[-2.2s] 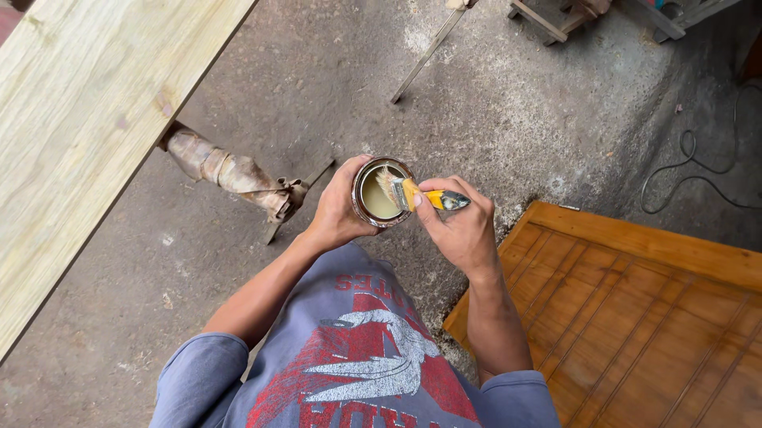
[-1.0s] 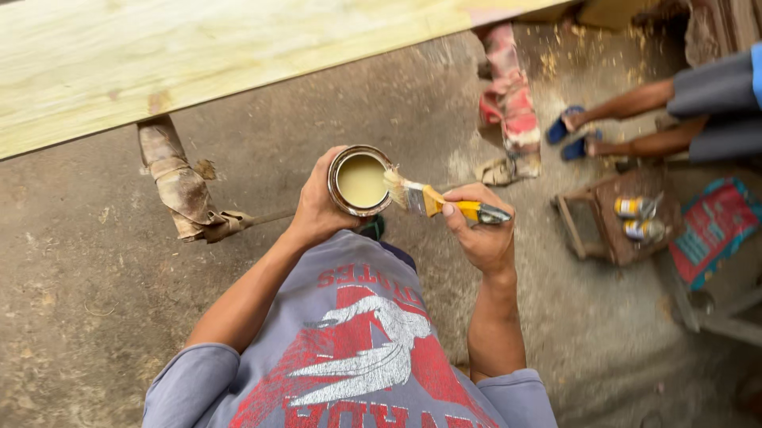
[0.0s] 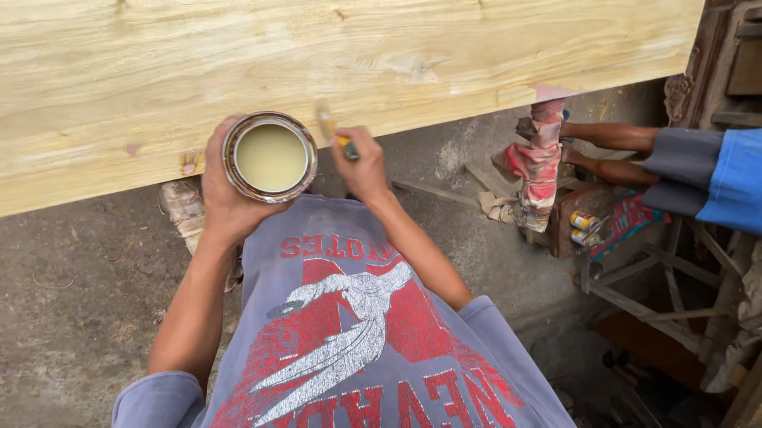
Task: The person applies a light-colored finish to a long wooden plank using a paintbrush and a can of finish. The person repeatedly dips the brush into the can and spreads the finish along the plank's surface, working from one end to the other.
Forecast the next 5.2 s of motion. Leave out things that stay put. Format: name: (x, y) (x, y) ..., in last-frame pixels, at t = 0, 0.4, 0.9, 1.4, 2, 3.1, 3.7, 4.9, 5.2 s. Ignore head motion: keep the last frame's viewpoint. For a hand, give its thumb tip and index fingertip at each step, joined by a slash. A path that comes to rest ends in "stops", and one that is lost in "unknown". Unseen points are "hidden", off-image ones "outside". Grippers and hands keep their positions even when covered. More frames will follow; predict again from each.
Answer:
open metal can of finish: (270, 157) (208, 145) (34, 159) (23, 173) (16, 181) (29, 174) (101, 141) (187, 124) (178, 111)
yellow-handled paintbrush: (337, 133) (459, 108) (421, 83) (340, 86) (340, 48) (308, 119) (399, 132) (420, 158) (357, 168)
left hand: (298, 199)/(235, 128) (261, 182)/(161, 114) (130, 195)/outside (110, 196)/outside (99, 206)/outside (111, 203)/outside (161, 187)/(39, 113) (178, 185)/(169, 70) (168, 172)/(156, 55)
right hand: (344, 148)/(347, 140) (444, 114)/(448, 110) (414, 93)/(419, 88) (321, 88)/(325, 86) (322, 49)/(325, 53) (307, 120)/(311, 120) (399, 140)/(401, 137) (415, 171)/(417, 166) (349, 176)/(351, 170)

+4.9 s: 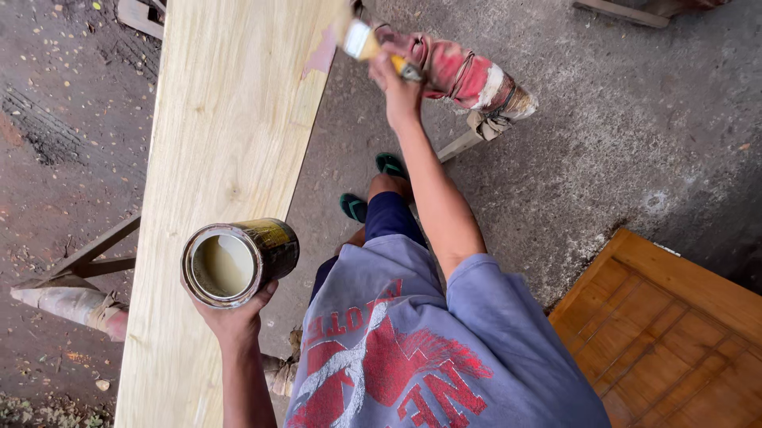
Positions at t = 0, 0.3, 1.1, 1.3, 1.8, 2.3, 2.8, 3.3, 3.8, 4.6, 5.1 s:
open metal can of finish: (237, 260) (227, 261) (234, 276) (256, 246) (318, 187) (320, 181) (311, 176) (312, 193) (320, 197) (272, 332) (269, 342)
yellow-handled paintbrush: (375, 50) (366, 125) (403, 77) (412, 66) (428, 78) (439, 5) (396, 18) outside outside (262, 316) (238, 370)
left hand: (273, 285)/(201, 254) (263, 287)/(190, 257) (271, 302)/(204, 264) (293, 273)/(227, 233) (351, 212)/(291, 172) (355, 199)/(292, 170) (348, 194)/(275, 174) (350, 205)/(274, 191) (359, 205)/(283, 196) (308, 325)/(234, 352) (304, 333)/(231, 361)
right hand: (385, 62)/(387, 54) (369, 137)/(369, 131) unknown

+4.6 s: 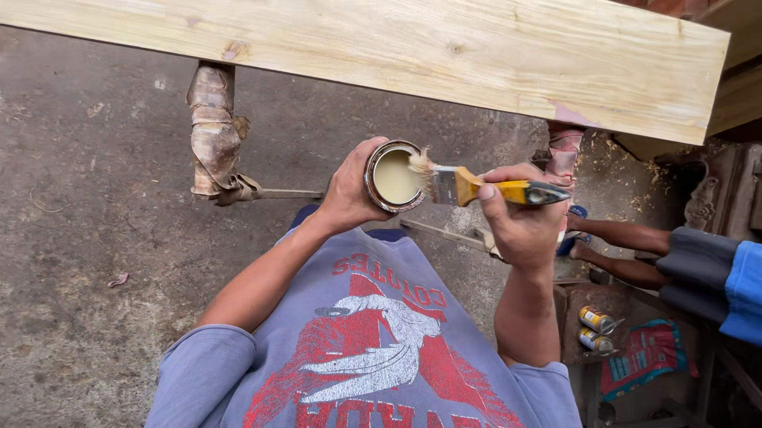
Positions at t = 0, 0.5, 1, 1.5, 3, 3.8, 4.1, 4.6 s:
open metal can of finish: (396, 176) (389, 174) (392, 176) (392, 171) (386, 156) (411, 157) (404, 163) (402, 159)
yellow-handled paintbrush: (482, 187) (406, 159) (410, 159) (415, 155) (560, 193) (555, 203) (662, 232) (505, 170)
left hand: (396, 209)/(383, 142) (390, 207)/(372, 138) (393, 207)/(375, 140) (393, 202)/(374, 136) (389, 195)/(382, 118) (401, 197)/(418, 132) (396, 204)/(412, 135) (395, 199)/(403, 119)
right hand: (485, 184)/(490, 178) (399, 159)/(407, 150) (405, 160)/(412, 153) (411, 156)/(418, 148) (579, 206)/(578, 199) (558, 217)/(559, 211) (659, 244)/(664, 238) (523, 187)/(523, 182)

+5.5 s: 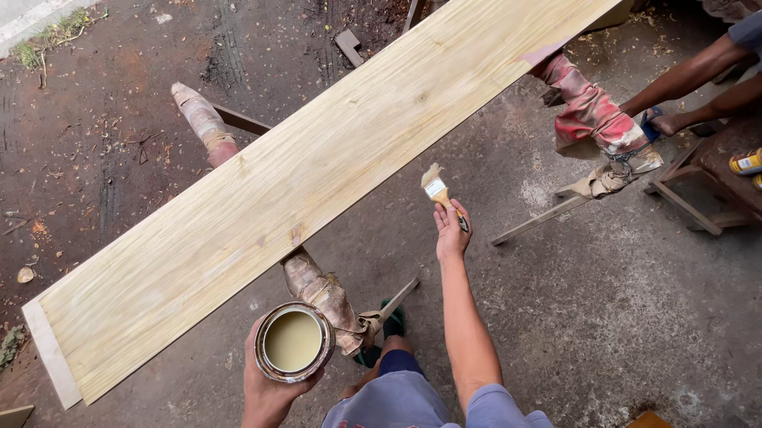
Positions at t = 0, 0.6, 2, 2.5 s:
open metal can of finish: (294, 341) (284, 345) (285, 336) (255, 349)
yellow-handled paintbrush: (443, 197) (386, 225) (463, 274) (447, 231)
left hand: (323, 373)/(270, 316) (310, 361)/(259, 307) (300, 374)/(264, 308) (283, 383)/(235, 325)
right hand: (453, 208)/(452, 200) (394, 228)/(398, 222) (462, 277)/(467, 270) (465, 259)/(458, 240)

